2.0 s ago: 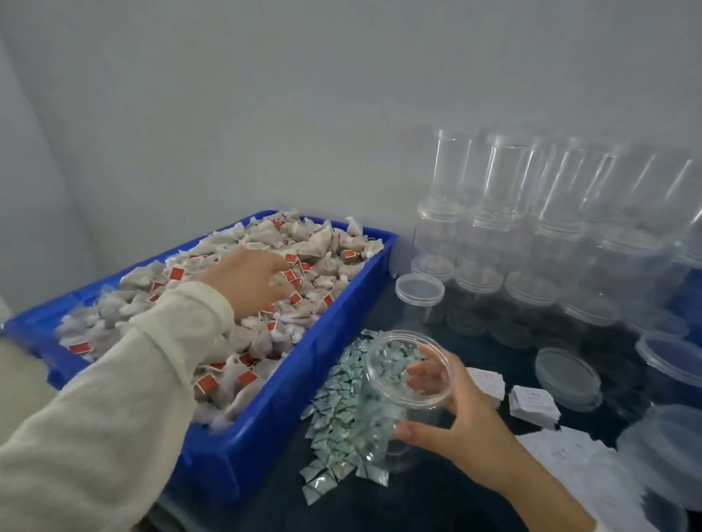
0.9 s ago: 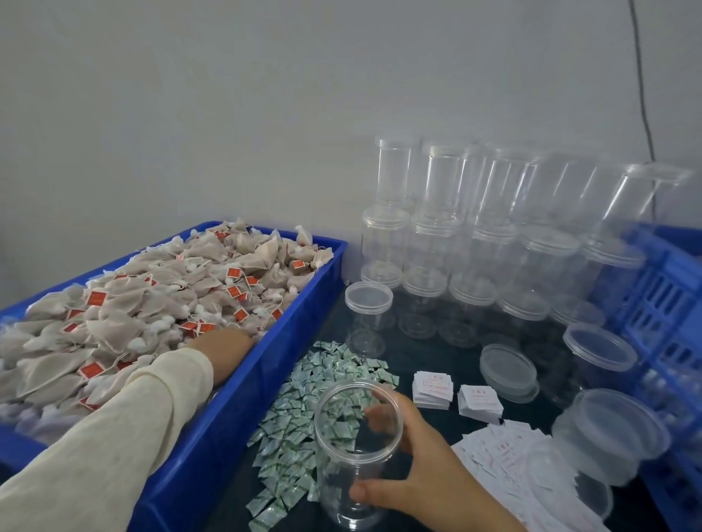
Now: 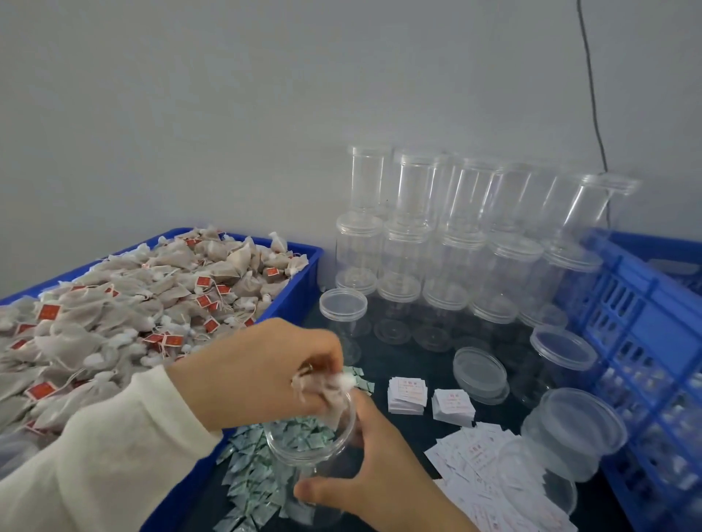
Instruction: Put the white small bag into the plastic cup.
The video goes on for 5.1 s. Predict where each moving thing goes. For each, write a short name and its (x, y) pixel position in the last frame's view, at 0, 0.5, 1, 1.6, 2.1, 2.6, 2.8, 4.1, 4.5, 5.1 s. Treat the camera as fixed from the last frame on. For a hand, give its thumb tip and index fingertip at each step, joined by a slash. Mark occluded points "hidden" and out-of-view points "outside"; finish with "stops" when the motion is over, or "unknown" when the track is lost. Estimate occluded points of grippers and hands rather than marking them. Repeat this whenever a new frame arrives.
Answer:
clear plastic cup: (313, 455) (318, 432) (309, 443) (321, 459) (320, 470) (321, 477) (321, 480) (330, 471) (337, 466) (328, 467)
small white bag with red tag: (327, 392) (317, 431) (307, 477) (325, 504) (326, 514) (327, 519) (330, 522) (327, 505) (326, 508) (324, 513)
small white bag with red tag: hidden hidden hidden hidden hidden hidden hidden (346, 433) (346, 442) (345, 458)
left hand: (346, 404)/(348, 376) (341, 419)/(349, 418) (351, 391)/(340, 404) (198, 353)/(205, 323) (187, 376)/(188, 352) (193, 370)/(191, 359) (189, 350)/(191, 354) (358, 422)/(351, 421) (353, 435)/(355, 427) (339, 399)/(363, 398)
right hand: (286, 490)/(309, 384) (276, 487)/(314, 357) (284, 491)/(313, 366) (303, 512)/(321, 398) (300, 528)/(321, 408) outside/(327, 406) outside/(321, 418) (311, 510)/(322, 414) (311, 514)/(331, 391) (309, 519)/(338, 396)

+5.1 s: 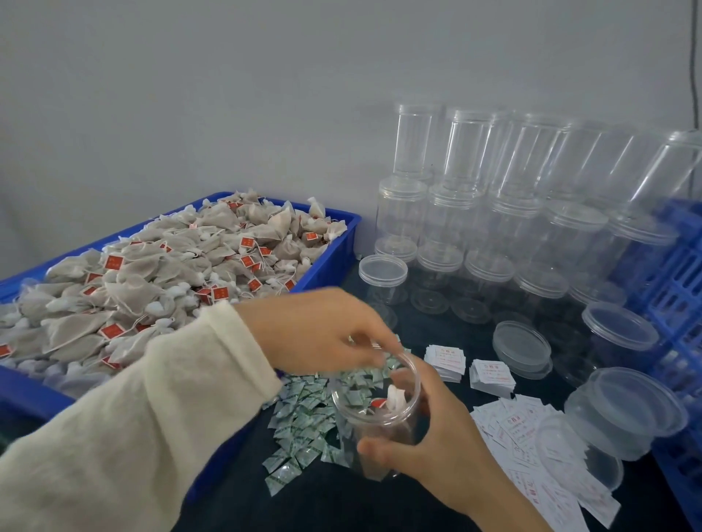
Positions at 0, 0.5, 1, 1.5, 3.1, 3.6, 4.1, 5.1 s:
clear plastic cup: (375, 417) (378, 418) (377, 423) (373, 424) (390, 423) (388, 427) (375, 429) (380, 428)
small white bag with red tag: (393, 410) (395, 415) (394, 419) (389, 421) hidden hidden hidden (398, 424)
small white bag with red tag: hidden hidden hidden (215, 287) (387, 411) (376, 420) (364, 431) (366, 429)
left hand: (389, 354)/(410, 356) (215, 331)/(223, 316) (228, 329)/(229, 322) (203, 278)/(203, 286) (387, 377)/(397, 383) (396, 401)/(384, 398) (384, 378)/(399, 403) (245, 318)/(253, 310)
right hand: (357, 461)/(386, 352) (358, 461)/(387, 356) (361, 471)/(387, 358) (355, 473)/(380, 363) (368, 465)/(387, 362) (366, 474)/(381, 369) (360, 474)/(375, 378) (360, 484)/(385, 372)

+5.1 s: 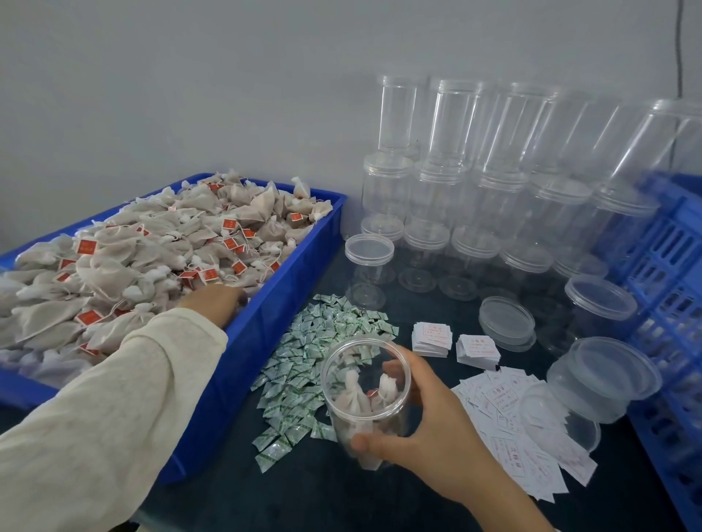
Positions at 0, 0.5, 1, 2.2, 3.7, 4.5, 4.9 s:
small white bag with red tag: (384, 398) (389, 398) (392, 402) (395, 389) hidden hidden hidden
small white bag with red tag: hidden hidden hidden (396, 345) (374, 394) stops
left hand: (229, 301)/(237, 293) (233, 299)/(232, 298) (229, 302)/(233, 293) (393, 352)/(394, 337) (407, 343)/(402, 346) (205, 295)/(219, 280) (205, 294)/(207, 269)
right hand: (348, 456)/(370, 348) (351, 454)/(378, 343) (353, 459)/(380, 346) (361, 439)/(378, 355) (350, 439)/(375, 342) (354, 448)/(375, 351) (355, 452)/(375, 350)

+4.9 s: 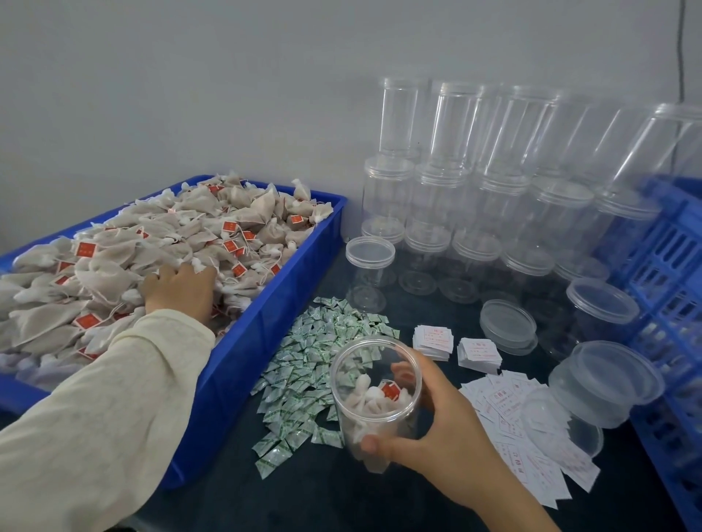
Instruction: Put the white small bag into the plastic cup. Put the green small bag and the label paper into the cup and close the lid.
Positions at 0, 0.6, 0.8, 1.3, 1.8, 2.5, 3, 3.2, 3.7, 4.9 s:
clear plastic cup: (376, 403) (388, 403) (384, 404) (380, 408) (378, 405) (390, 403) (392, 403) (399, 402) (401, 406) (435, 415)
small white bag with red tag: hidden hidden hidden (213, 238) (253, 250) (394, 375) (403, 401) (400, 400) (394, 398) (426, 412)
left hand: (204, 297)/(207, 272) (196, 283)/(189, 269) (204, 267)/(197, 259) (199, 232)/(208, 234) (246, 241)/(271, 236) (399, 361)/(419, 349) (401, 372)/(419, 376) (418, 383)/(388, 391) (402, 441)/(382, 428) (354, 431)/(346, 423)
right hand: (357, 459)/(378, 356) (370, 457)/(398, 347) (365, 458)/(391, 348) (363, 469)/(388, 352) (362, 462)/(384, 353) (370, 447)/(387, 351) (370, 451)/(391, 345) (379, 453)/(400, 348) (382, 460)/(394, 359) (415, 460)/(443, 367)

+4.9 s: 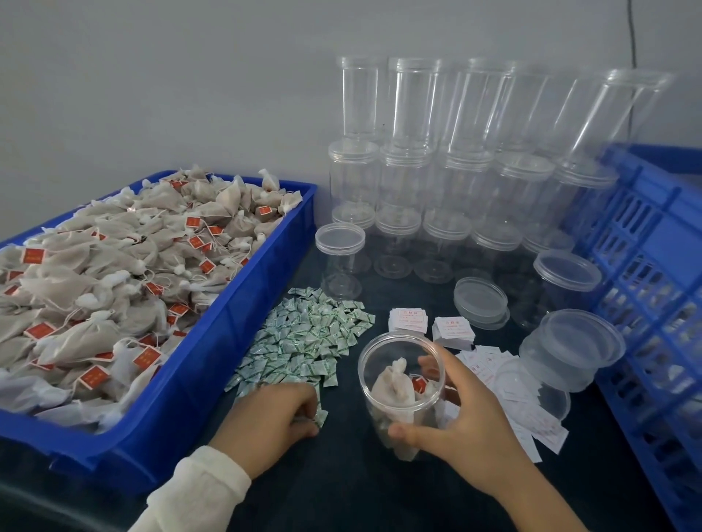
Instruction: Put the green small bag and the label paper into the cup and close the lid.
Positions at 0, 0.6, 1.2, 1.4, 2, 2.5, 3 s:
clear plastic cup: (401, 395) (413, 398) (463, 394) (480, 394) stops
small white bag with red tag: (393, 393) (420, 390) (448, 387) (465, 388) stops
small green packet: (318, 416) (387, 406) (474, 395) (491, 395) stops
white paper label: (408, 319) (408, 319) (408, 319) (408, 319) (408, 319) (413, 320) (438, 300)
left hand: (329, 418)/(321, 411) (426, 374)/(433, 366) (419, 313)/(413, 300) (422, 328)/(416, 322) (416, 326)/(403, 324) (413, 317)/(405, 323) (429, 297)/(430, 299)
right hand: (384, 441)/(407, 347) (393, 440)/(399, 361) (441, 446)/(465, 347) (457, 452)/(492, 347) (459, 446)/(485, 352) (464, 450)/(493, 352) (461, 447)/(491, 348)

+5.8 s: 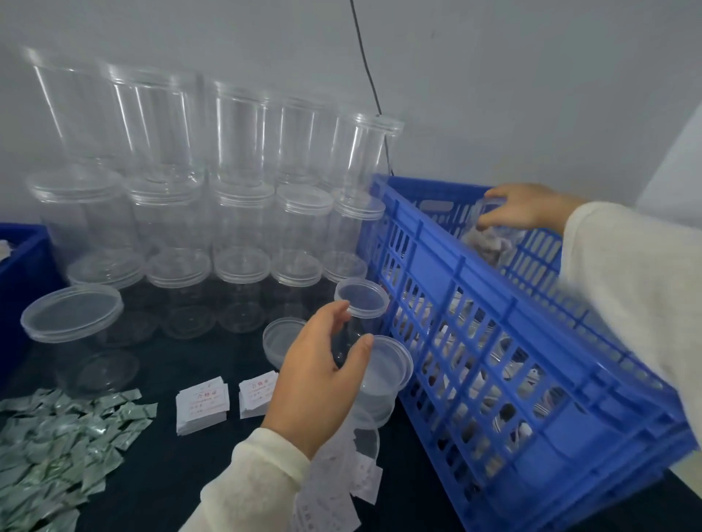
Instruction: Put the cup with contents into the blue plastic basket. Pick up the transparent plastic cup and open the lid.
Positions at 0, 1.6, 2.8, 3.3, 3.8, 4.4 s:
clear plastic cup: (358, 324) (358, 324) (348, 326) (345, 296) (155, 414) (140, 488)
translucent round lid: (362, 297) (362, 297) (351, 294) (347, 258) (166, 340) (157, 443)
left hand: (369, 336)/(357, 302) (350, 312)/(335, 277) (196, 434)/(188, 409) (213, 427)/(214, 391) (247, 468)/(124, 322) (195, 495)/(113, 430)
right hand: (476, 225)/(483, 202) (437, 236)/(435, 212) (326, 311)/(365, 271) (314, 280)/(356, 239) (91, 394)/(162, 261) (85, 474)/(175, 374)

